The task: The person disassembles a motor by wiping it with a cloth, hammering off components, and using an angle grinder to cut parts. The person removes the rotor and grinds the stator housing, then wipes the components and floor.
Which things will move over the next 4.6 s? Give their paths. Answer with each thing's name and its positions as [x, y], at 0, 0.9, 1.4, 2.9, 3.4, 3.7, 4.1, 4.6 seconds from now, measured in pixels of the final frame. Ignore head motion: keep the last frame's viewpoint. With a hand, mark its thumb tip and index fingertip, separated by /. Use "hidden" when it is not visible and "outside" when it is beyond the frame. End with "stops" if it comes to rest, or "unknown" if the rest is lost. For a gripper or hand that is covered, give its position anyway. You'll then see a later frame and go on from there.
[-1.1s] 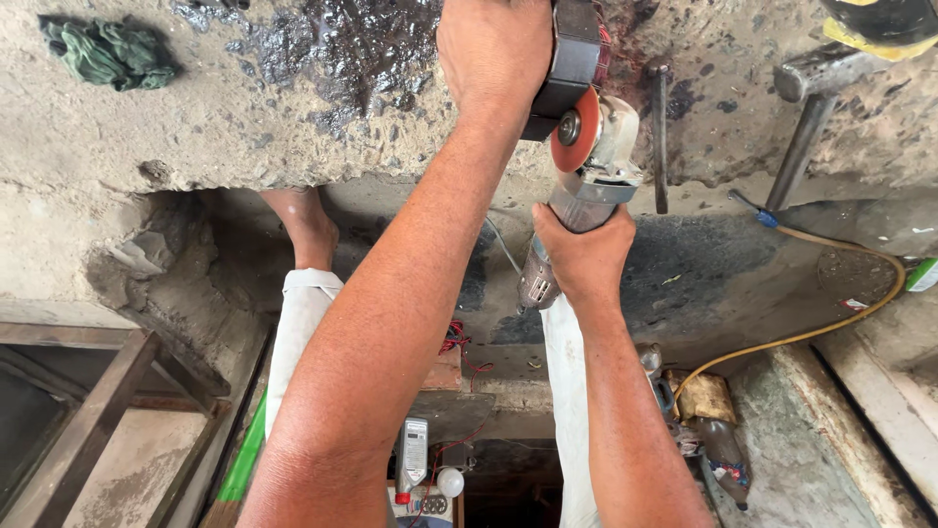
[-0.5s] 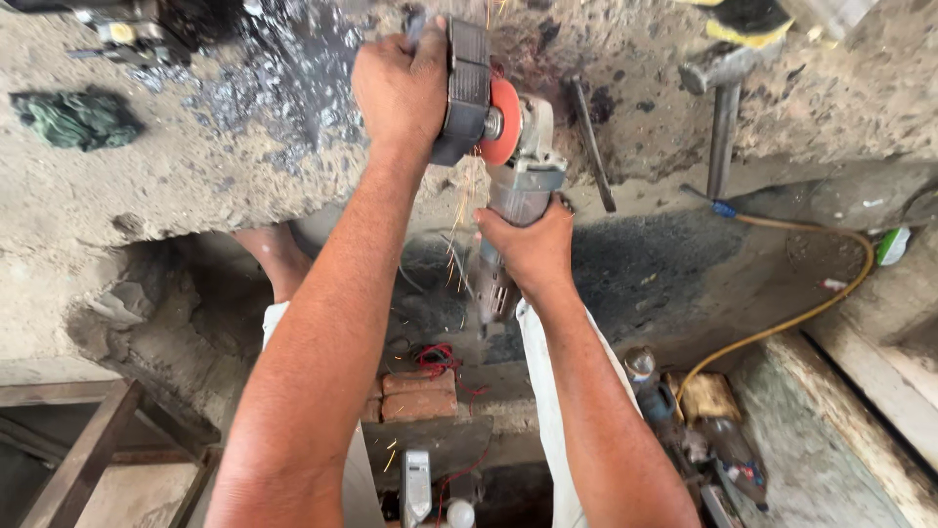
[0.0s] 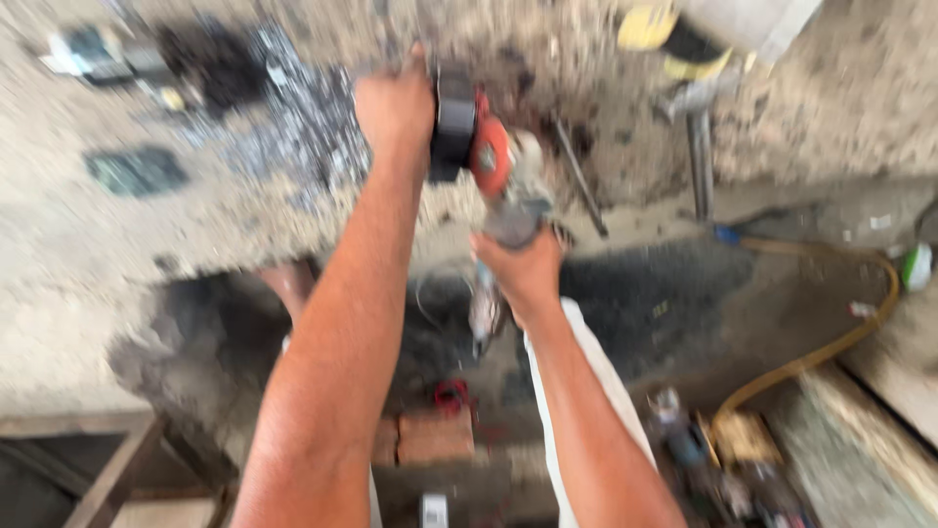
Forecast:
angle grinder with red disc: [509, 217] [514, 224] [511, 214] [532, 217] [511, 219] [505, 213] [503, 204] [502, 201]
motor stator with copper windings: [453, 123] [444, 98] [454, 94] [461, 85] [452, 99] [450, 94] [457, 101] [459, 101]
left hand: [419, 47]/[419, 86] [397, 52]/[406, 88] [416, 49]/[420, 86] [426, 60]/[423, 101] [427, 33]/[421, 89] [418, 28]/[418, 82] [423, 35]/[423, 89] [425, 43]/[429, 96]
right hand: [476, 239]/[490, 235] [480, 241]/[508, 223] [476, 232]/[509, 212] [492, 235]/[512, 221] [474, 234]/[499, 221] [469, 233]/[495, 218] [466, 220]/[487, 213] [463, 215]/[489, 202]

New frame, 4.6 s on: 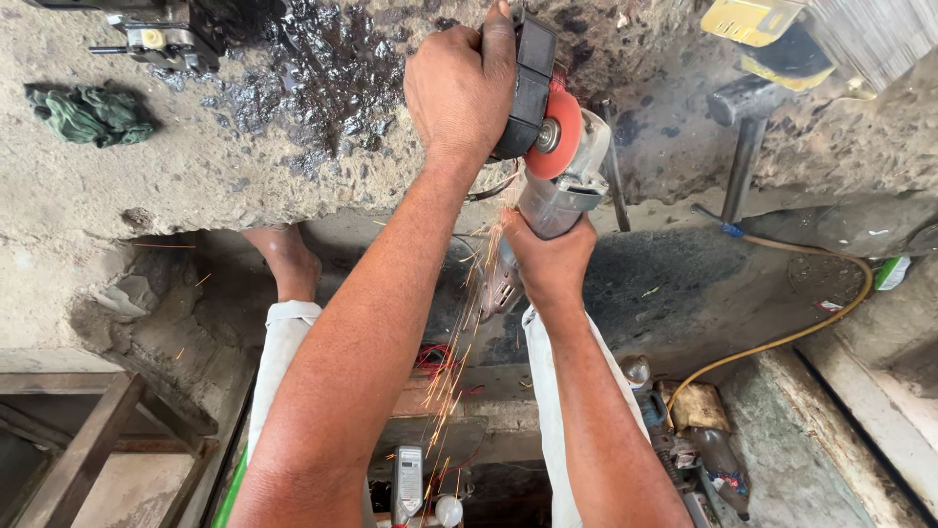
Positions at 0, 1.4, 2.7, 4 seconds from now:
angle grinder with red disc: [551, 201] [549, 196] [572, 209] [579, 240]
motor stator with copper windings: [528, 85] [514, 68] [505, 44] [599, 39]
left hand: [502, 7]/[489, 71] outside outside [486, 329]/[511, 266]
right hand: [507, 213]/[534, 199] [505, 211]/[532, 198] [524, 219]/[546, 203] [539, 241]/[547, 229]

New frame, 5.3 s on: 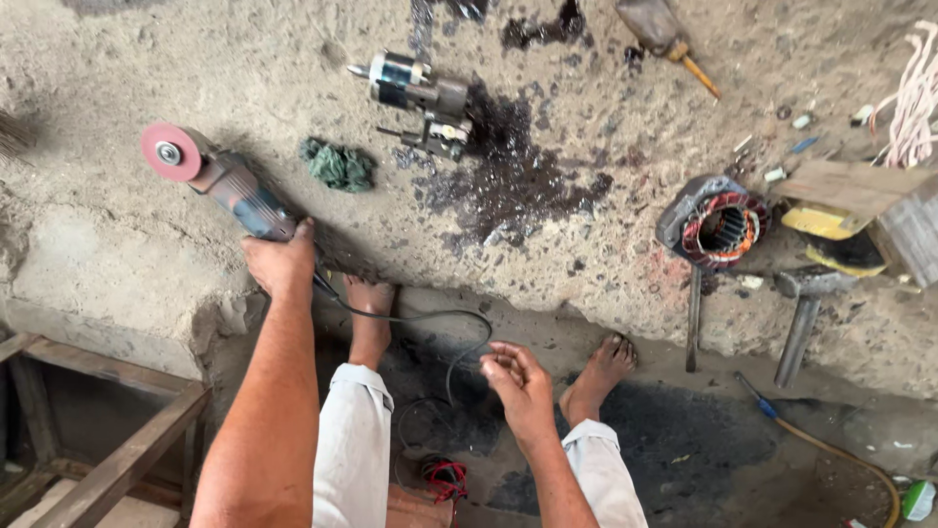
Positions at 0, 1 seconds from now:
left hand: [308, 223]/[257, 241] [379, 65]/[381, 70]
right hand: [489, 364]/[492, 345] [509, 353]/[507, 341]

